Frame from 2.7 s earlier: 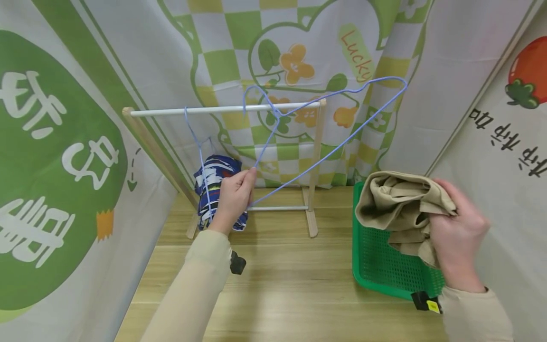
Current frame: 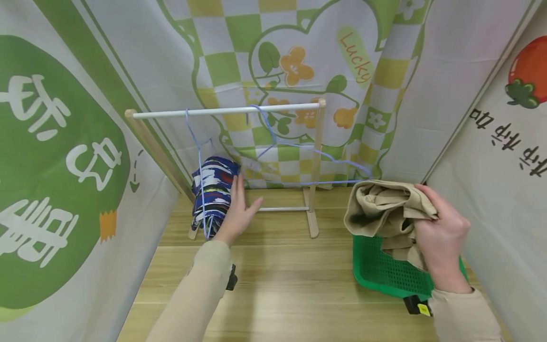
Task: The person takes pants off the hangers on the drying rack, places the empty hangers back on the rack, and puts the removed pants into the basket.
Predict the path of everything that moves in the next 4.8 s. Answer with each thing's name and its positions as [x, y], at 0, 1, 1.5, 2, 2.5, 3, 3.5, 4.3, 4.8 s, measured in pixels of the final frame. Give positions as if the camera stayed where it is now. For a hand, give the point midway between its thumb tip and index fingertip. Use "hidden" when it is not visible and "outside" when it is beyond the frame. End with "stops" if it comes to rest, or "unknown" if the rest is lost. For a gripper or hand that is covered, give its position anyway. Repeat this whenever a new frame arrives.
khaki pants: [390, 215] [377, 218] [371, 219] [362, 219] [355, 220] [349, 221] [343, 219] [330, 223] [326, 227]
left hand: [245, 185] [290, 207] [303, 210] [310, 207] [314, 211] [320, 205] [313, 201] [294, 184] [296, 187]
right hand: [407, 189] [392, 191] [386, 193] [378, 195] [371, 196] [360, 201] [351, 214] [338, 233] [332, 242]

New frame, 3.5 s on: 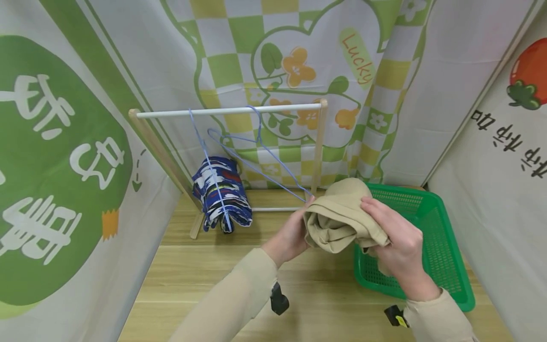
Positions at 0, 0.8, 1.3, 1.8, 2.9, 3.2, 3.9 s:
khaki pants: [344, 219] [331, 223] [327, 227] [327, 225] [337, 222] [341, 223] [365, 215]
left hand: [315, 201] [295, 184] [297, 187] [301, 185] [307, 179] [309, 179] [316, 178]
right hand: [352, 213] [339, 233] [333, 242] [335, 242] [357, 245] [366, 234] [392, 211]

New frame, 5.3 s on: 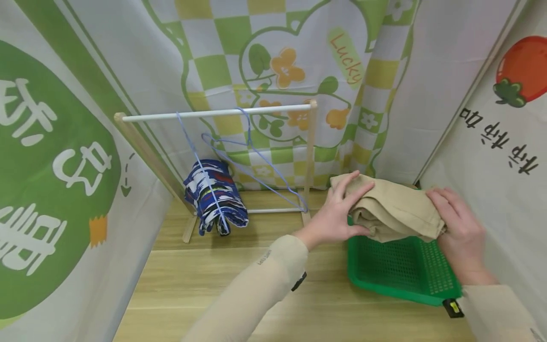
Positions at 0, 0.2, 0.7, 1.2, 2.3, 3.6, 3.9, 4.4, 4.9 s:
khaki pants: [393, 207] [393, 208] [393, 206] [397, 201] [407, 201] [401, 219] [402, 231] [401, 246] [403, 252]
left hand: [362, 206] [358, 205] [355, 190] [355, 189] [359, 185] [360, 206] [359, 219] [357, 238] [350, 247]
right hand: [421, 195] [421, 195] [418, 195] [423, 190] [428, 181] [418, 205] [419, 220] [420, 245] [422, 260]

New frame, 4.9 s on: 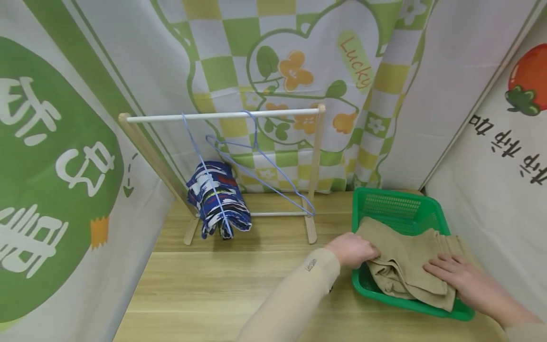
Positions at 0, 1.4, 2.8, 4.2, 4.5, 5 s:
khaki pants: [410, 261] [405, 252] [403, 247] stops
left hand: [354, 254] [353, 262] [247, 191] [125, 122] [114, 118] [112, 119]
right hand: [428, 269] [407, 255] [326, 213] [252, 219] [244, 222] [235, 222]

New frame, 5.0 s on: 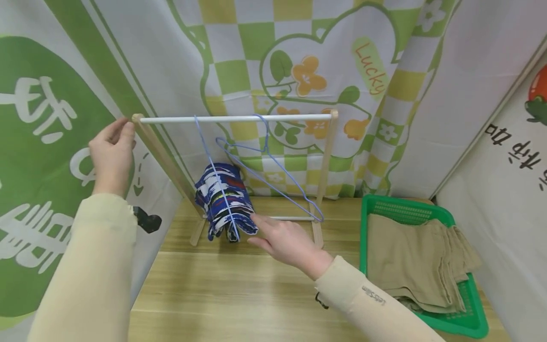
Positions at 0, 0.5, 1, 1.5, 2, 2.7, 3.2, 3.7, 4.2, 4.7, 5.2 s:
blue wire hanger: [217, 177] [217, 177] [217, 177] [223, 169] [227, 167] [227, 168] [229, 168] [230, 170] [235, 173] stops
blue and white patterned pants: [225, 200] [225, 200] [225, 200] [225, 199] [226, 204] [229, 205] [232, 205] [233, 207] [236, 214] [237, 217] [239, 218]
left hand: [126, 120] [124, 113] [135, 111] stops
right hand: [243, 226] [235, 221] [227, 220] [240, 213] [253, 203] [256, 199] [259, 203] [260, 195] [269, 189] [272, 186] [275, 181]

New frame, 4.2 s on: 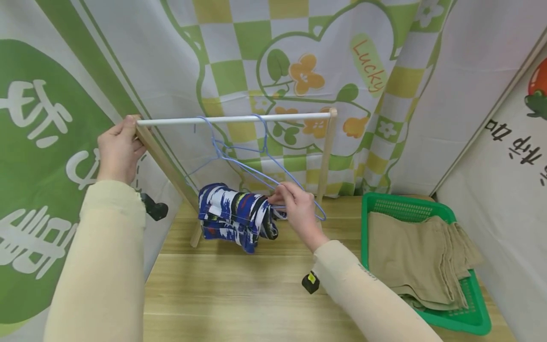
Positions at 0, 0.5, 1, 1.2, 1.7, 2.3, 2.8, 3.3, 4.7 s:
blue wire hanger: [232, 175] [234, 175] [235, 174] [234, 171] [238, 168] [242, 167] [243, 166] [238, 168] [250, 180]
blue and white patterned pants: [236, 216] [236, 219] [239, 220] [237, 217] [240, 216] [244, 217] [246, 213] [241, 221] [254, 231]
right hand: [268, 190] [271, 186] [274, 182] [276, 180] [280, 178] [286, 179] [291, 176] [291, 177] [305, 190]

